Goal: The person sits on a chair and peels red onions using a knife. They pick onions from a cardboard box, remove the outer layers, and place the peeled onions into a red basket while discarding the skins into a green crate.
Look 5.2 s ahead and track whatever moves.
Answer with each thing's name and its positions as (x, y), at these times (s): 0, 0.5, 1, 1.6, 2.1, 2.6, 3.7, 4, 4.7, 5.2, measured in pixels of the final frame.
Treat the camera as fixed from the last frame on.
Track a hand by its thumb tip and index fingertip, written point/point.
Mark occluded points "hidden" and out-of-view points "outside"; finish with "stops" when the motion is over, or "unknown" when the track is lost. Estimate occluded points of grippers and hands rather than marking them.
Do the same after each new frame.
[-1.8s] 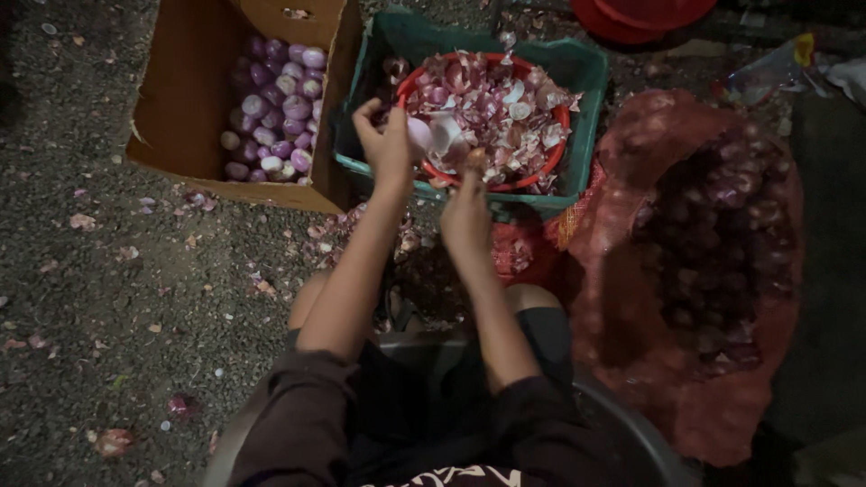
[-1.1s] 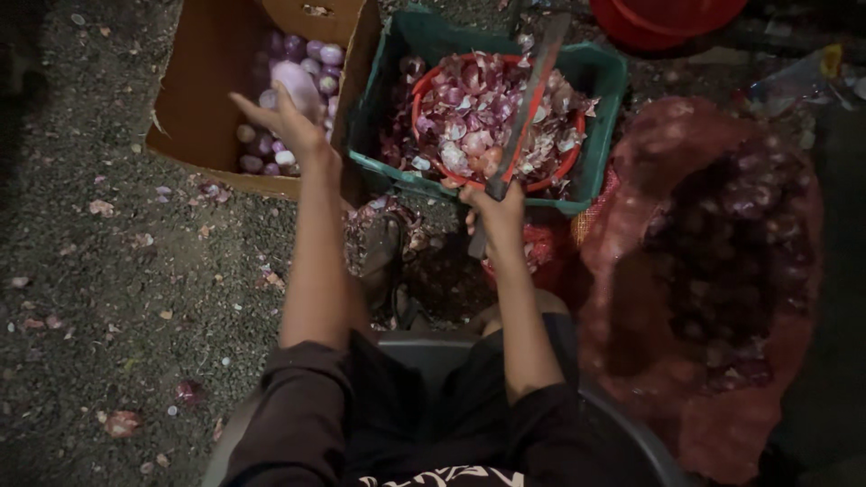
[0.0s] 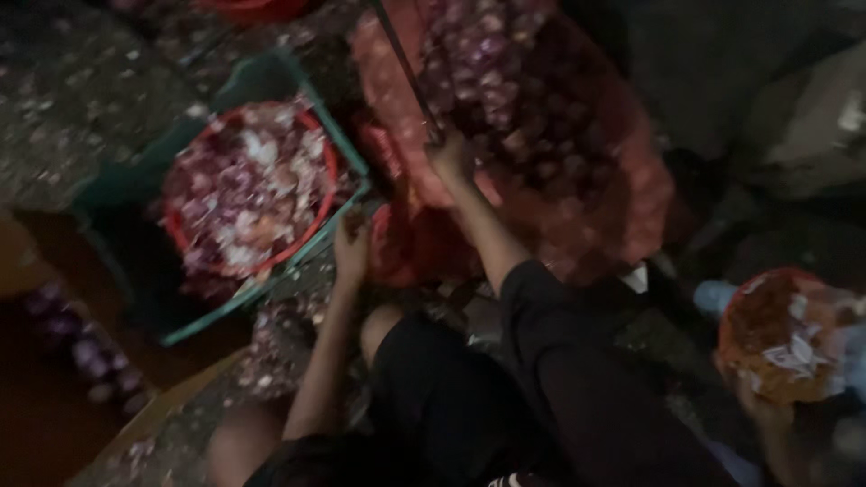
long knife with dark handle: (406, 70) (581, 119) hidden hidden hidden (330, 107) (325, 152) (329, 157) (339, 183) (321, 153)
large red onion: hidden hidden hidden hidden (433, 111) (326, 211) (310, 226) (309, 222) (315, 229) (294, 219)
left hand: (364, 222)/(356, 208) (489, 144)/(490, 118) (514, 123)/(501, 103) (531, 107)/(514, 98) (416, 89)/(426, 89) (276, 198)/(282, 191) (262, 200)/(235, 193) (224, 192)/(129, 208) (287, 473)/(216, 477) (279, 200)/(257, 198)
right hand: (421, 127)/(441, 120) (577, 158)/(605, 140) (581, 153)/(600, 135) (575, 165)/(585, 148) (536, 143)/(543, 128) (332, 186)/(322, 179) (314, 211)/(307, 189) (313, 207)/(310, 191) (318, 218)/(317, 205) (310, 208)/(309, 195)

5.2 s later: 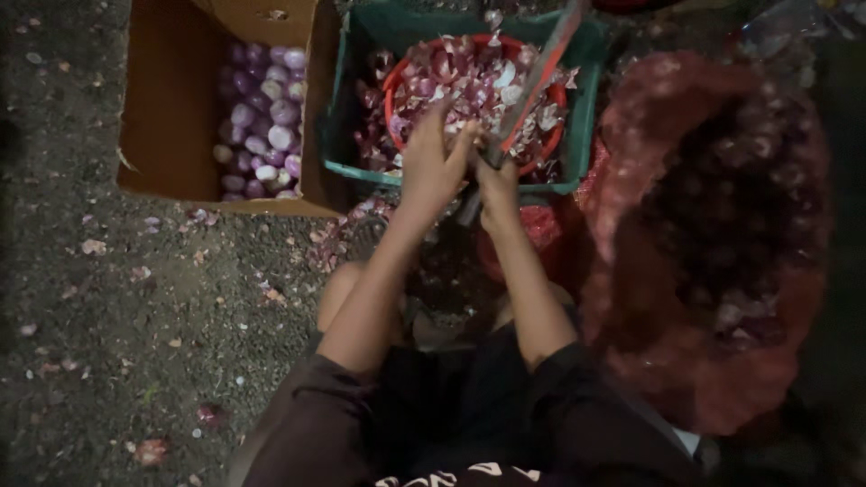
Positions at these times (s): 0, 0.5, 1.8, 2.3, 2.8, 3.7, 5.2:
long knife with dark handle: (522, 108) (520, 111) (420, 153) (430, 148) (440, 133) (434, 130) (446, 92)
large red onion: (448, 142) (438, 119) (372, 92) (404, 111) (435, 143) (435, 139) (455, 141)
left hand: (479, 121)/(456, 102) (425, 85)/(445, 96) (340, 62)/(371, 61) (361, 70)/(409, 87) (390, 98)/(440, 120) (383, 98)/(445, 111) (423, 110)/(435, 118)
right hand: (472, 146)/(475, 133) (495, 140)/(486, 134) (425, 206)/(422, 207) (423, 201)/(421, 198) (434, 181)/(429, 183) (436, 172)/(431, 187) (451, 155)/(469, 162)

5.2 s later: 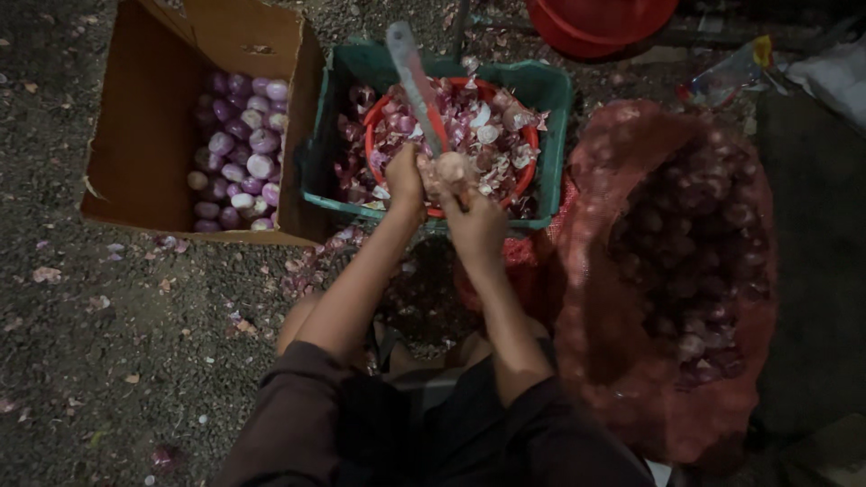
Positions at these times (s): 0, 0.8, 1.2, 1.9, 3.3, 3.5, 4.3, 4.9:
long knife with dark handle: (433, 133) (476, 151) (489, 156) (432, 171) (434, 169) (427, 179) (440, 163) (420, 188)
large red onion: (441, 176) (413, 153) (415, 143) (388, 138) (417, 160) (400, 158) (429, 155) (394, 152)
left hand: (412, 147)/(423, 155) (388, 127)/(417, 129) (391, 125)/(415, 121) (368, 106)/(387, 104) (394, 119)/(418, 130) (351, 103)/(405, 129) (408, 121)/(434, 131) (343, 94)/(413, 114)
right hand: (438, 190)/(455, 196) (491, 172)/(469, 196) (484, 164)/(476, 185) (430, 217)/(422, 217) (430, 205)/(420, 215) (426, 216)/(412, 218) (439, 198)/(435, 209) (424, 232)/(411, 217)

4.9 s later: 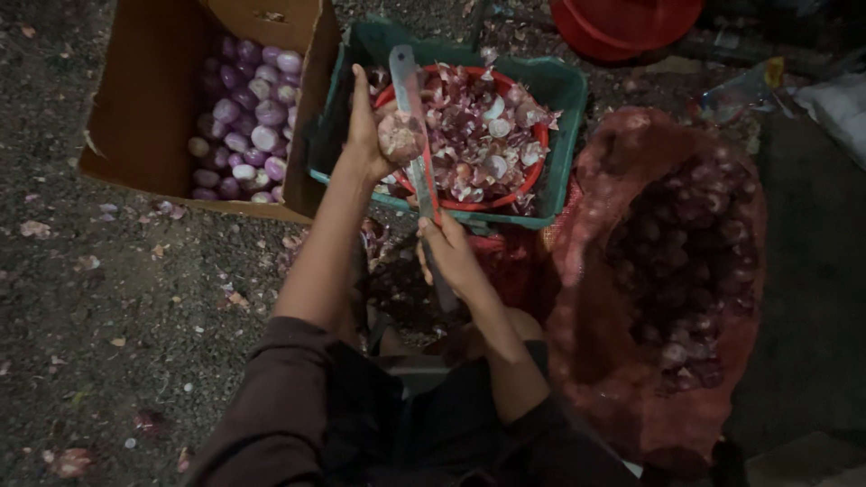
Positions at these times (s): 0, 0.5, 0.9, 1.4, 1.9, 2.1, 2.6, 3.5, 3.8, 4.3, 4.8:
long knife with dark handle: (424, 176) (425, 171) (424, 172) (426, 167) (410, 177) (425, 150) (426, 165) (423, 173) (430, 169) (480, 165) (414, 177)
large red onion: (399, 137) (406, 137) (403, 133) (407, 138) (394, 127) (422, 145) (432, 165) (439, 166) (430, 158) (421, 146) (385, 135)
left hand: (353, 71)/(422, 100) (364, 78)/(429, 98) (347, 69)/(419, 77) (365, 83)/(426, 99) (330, 72)/(409, 78) (368, 84)/(438, 100) (376, 103)/(443, 132) (381, 100)/(452, 121) (387, 104)/(439, 117) (404, 117)/(415, 122) (360, 104)/(377, 109)
right hand: (425, 220)/(411, 204) (425, 212)/(411, 205) (424, 214)/(410, 207) (422, 202)/(415, 207) (411, 216)/(405, 222) (422, 193)/(410, 199) (423, 200)/(414, 210) (425, 210)/(413, 215) (452, 185)/(428, 215) (460, 182)/(464, 185) (407, 241)/(416, 213)

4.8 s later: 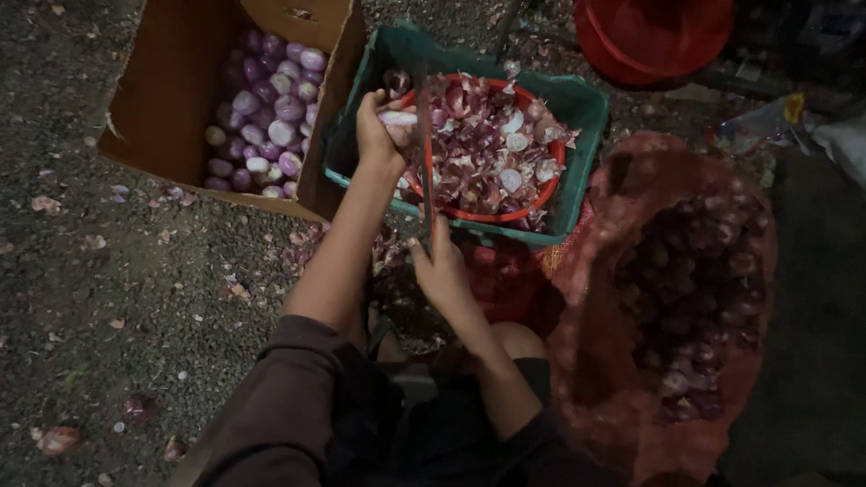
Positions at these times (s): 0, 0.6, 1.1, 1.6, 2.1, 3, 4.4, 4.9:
long knife with dark handle: (426, 173) (462, 138) (491, 146) (512, 131) (472, 163) (509, 138) (523, 139) (560, 147)
large red onion: (399, 126) (444, 154) (443, 143) (459, 165) (450, 163) (448, 171) (451, 175) (441, 158)
left hand: (377, 91)/(393, 98) (430, 115)/(458, 136) (429, 105)/(447, 117) (458, 141)/(462, 135) (447, 126)/(447, 132) (431, 110)/(462, 149) (455, 134)/(464, 144) (454, 129)/(448, 125)
right hand: (413, 238)/(425, 210) (429, 210)/(445, 191) (443, 202)/(457, 189) (460, 190)/(473, 183) (449, 195)/(465, 192) (450, 192)/(472, 175) (470, 189)/(489, 180) (496, 180)/(500, 177)

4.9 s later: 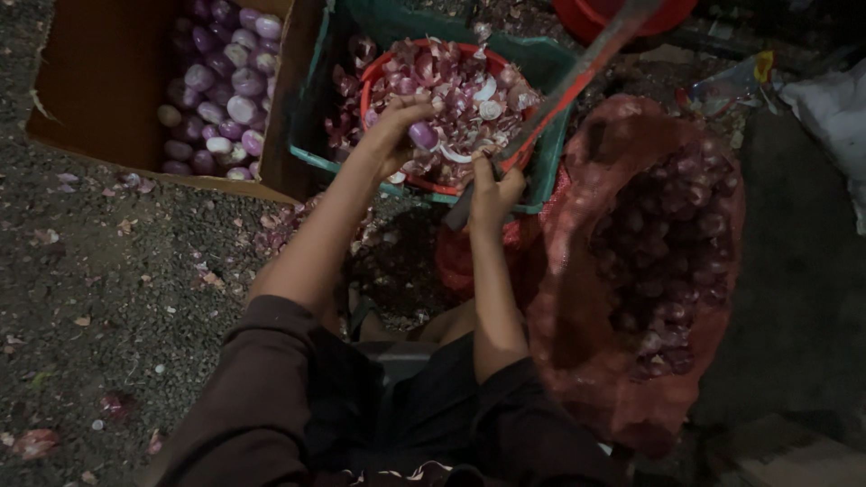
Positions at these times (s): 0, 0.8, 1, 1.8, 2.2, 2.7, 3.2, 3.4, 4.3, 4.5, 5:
long knife with dark handle: (544, 116) (474, 101) (476, 113) (486, 136) (489, 140) (487, 124) (522, 147) (515, 147) (467, 98) (451, 98) (468, 91)
large red onion: (421, 134) (424, 120) (429, 130) (400, 129) (420, 149) (429, 92) (400, 105) (400, 105) (399, 84) (393, 99) (398, 139)
left hand: (432, 102)/(425, 99) (419, 78)/(437, 88) (433, 94)/(427, 99) (394, 92)/(405, 100) (405, 101)/(423, 113) (412, 107)/(415, 108) (360, 103)/(349, 89) (379, 82)/(355, 52) (396, 95)/(357, 42) (389, 117)/(352, 72) (382, 133)/(377, 108)
right hand: (478, 154)/(482, 151) (437, 137)/(438, 148) (436, 149)/(437, 151) (445, 157)/(444, 149) (449, 149)/(451, 146) (449, 142)/(448, 137) (496, 138)/(497, 133) (488, 136)/(488, 130) (435, 119)/(433, 103) (414, 123)/(408, 108) (412, 151)/(416, 123)

